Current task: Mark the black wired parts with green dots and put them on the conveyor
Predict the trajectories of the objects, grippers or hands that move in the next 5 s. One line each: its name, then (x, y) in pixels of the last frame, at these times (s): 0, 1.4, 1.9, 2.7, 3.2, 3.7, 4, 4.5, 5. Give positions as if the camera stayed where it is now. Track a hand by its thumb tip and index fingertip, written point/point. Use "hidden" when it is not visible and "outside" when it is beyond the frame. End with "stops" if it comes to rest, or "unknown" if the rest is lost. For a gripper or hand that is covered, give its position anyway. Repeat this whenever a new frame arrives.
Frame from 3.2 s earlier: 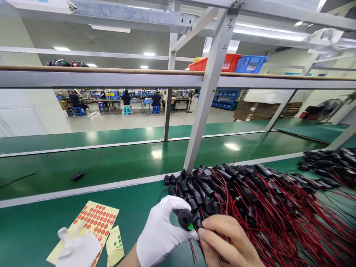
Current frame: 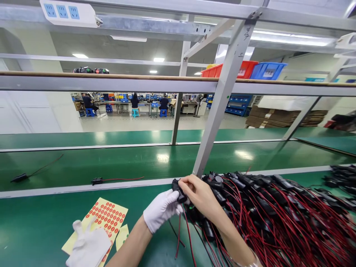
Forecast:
black wired part: (179, 191) (216, 221) (188, 191) (82, 181) (46, 177) stops
black wired part: hidden (178, 182) (178, 182) (176, 183) (176, 181) (183, 193) (189, 201) (188, 198) (213, 210)
left hand: (182, 191)/(185, 193) (203, 228)/(206, 206) (179, 188)/(188, 193) unknown
right hand: (181, 182)/(181, 188) (206, 234)/(207, 210) (210, 210)/(201, 208) (171, 186)/(174, 182) (180, 179)/(182, 186) (198, 200)/(197, 215) (191, 217)/(189, 237) (191, 223)/(190, 237) (211, 227)/(210, 213)

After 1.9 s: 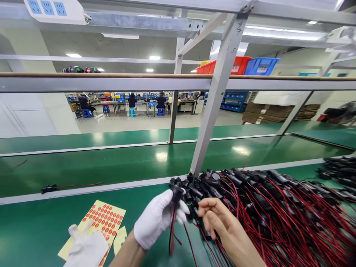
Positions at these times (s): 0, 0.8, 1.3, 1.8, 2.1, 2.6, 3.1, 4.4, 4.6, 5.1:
black wired part: (176, 195) (73, 187) (33, 184) stops
black wired part: (173, 182) (173, 182) (172, 181) (175, 195) (181, 203) (178, 202) (201, 215) (128, 162) (126, 170) (89, 176)
black wired part: hidden hidden hidden hidden hidden hidden hidden hidden (185, 184) (174, 180)
right hand: (205, 209)/(198, 207) (169, 186)/(172, 181) (176, 179)/(178, 185) (193, 200)/(193, 215) (186, 218)/(186, 238) (187, 224)/(186, 238) (206, 227)/(205, 214) (193, 195)/(194, 202) (178, 187)/(181, 184) (179, 178)/(181, 179)

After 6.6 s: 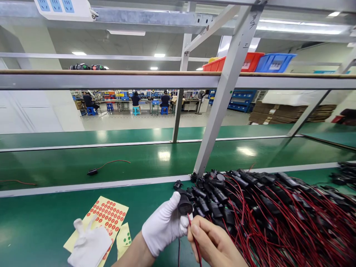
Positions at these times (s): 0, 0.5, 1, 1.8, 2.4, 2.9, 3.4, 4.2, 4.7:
black wired part: (185, 204) (198, 214) (213, 226) (212, 224) (210, 207) (131, 160) (57, 170) stops
black wired part: (177, 185) (177, 185) (177, 185) (177, 185) (177, 185) (177, 185) (176, 184) (194, 203) (212, 230)
left hand: (178, 191)/(188, 211) (197, 223)/(196, 208) (211, 224)/(206, 229) (211, 238)/(206, 215) (201, 213)/(202, 214) (133, 150)/(136, 151) (145, 170)/(148, 171) (186, 195)/(197, 201) (209, 232)/(207, 209)
right hand: (190, 222)/(188, 245) (213, 227)/(206, 225) (208, 213)/(205, 220) (207, 240)/(215, 208) (218, 216)/(203, 207) (195, 198)/(195, 204) (173, 184)/(175, 181) (195, 212)/(192, 224) (208, 215)/(199, 211)

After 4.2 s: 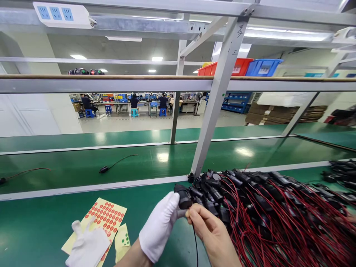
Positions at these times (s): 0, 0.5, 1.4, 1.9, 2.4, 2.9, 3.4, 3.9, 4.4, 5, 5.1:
black wired part: (183, 197) (195, 215) (200, 212) (225, 232) hidden (131, 166) (98, 182) stops
black wired part: hidden hidden hidden hidden hidden (189, 210) (189, 210) (189, 210) (185, 205) (177, 212) (181, 220)
left hand: (181, 193)/(191, 199) (202, 227)/(201, 206) (193, 226)/(201, 218) (203, 240)/(211, 221) (189, 199)/(189, 193) (130, 156)/(131, 157) (150, 174)/(153, 174) (166, 198)/(170, 197) (171, 201)/(173, 203) (184, 218)/(185, 202) (188, 229)/(191, 210)
right hand: (189, 209)/(187, 222) (201, 211)/(193, 209) (206, 227)/(205, 220) (203, 244)/(214, 224) (211, 209)/(204, 206) (202, 213)/(202, 219) (197, 220)/(200, 220) (190, 217)/(193, 213) (185, 206)/(190, 205) (194, 223)/(190, 216) (202, 228)/(196, 227)

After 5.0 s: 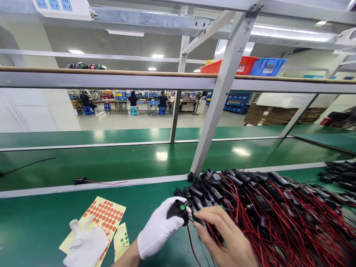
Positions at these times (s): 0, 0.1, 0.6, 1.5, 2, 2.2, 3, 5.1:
black wired part: (178, 211) (182, 220) (193, 244) (184, 222) (183, 220) (187, 222) (193, 225) hidden
left hand: (185, 218)/(186, 202) (190, 229)/(193, 210) (203, 254)/(210, 243) (178, 208)/(199, 236) (177, 208)/(195, 226) (194, 230)/(198, 223) (200, 241)/(192, 211) unknown
right hand: (196, 223)/(192, 216) (204, 229)/(199, 228) (204, 243)/(196, 248) (188, 229)/(183, 213) (187, 226)/(184, 211) (195, 235)/(191, 208) (195, 226)/(193, 211) unknown

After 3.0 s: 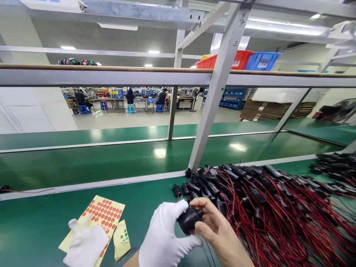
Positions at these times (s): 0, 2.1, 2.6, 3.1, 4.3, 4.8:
black wired part: (190, 220) hidden (66, 209) stops
black wired part: hidden hidden (197, 219) (197, 218) (209, 196) (216, 206)

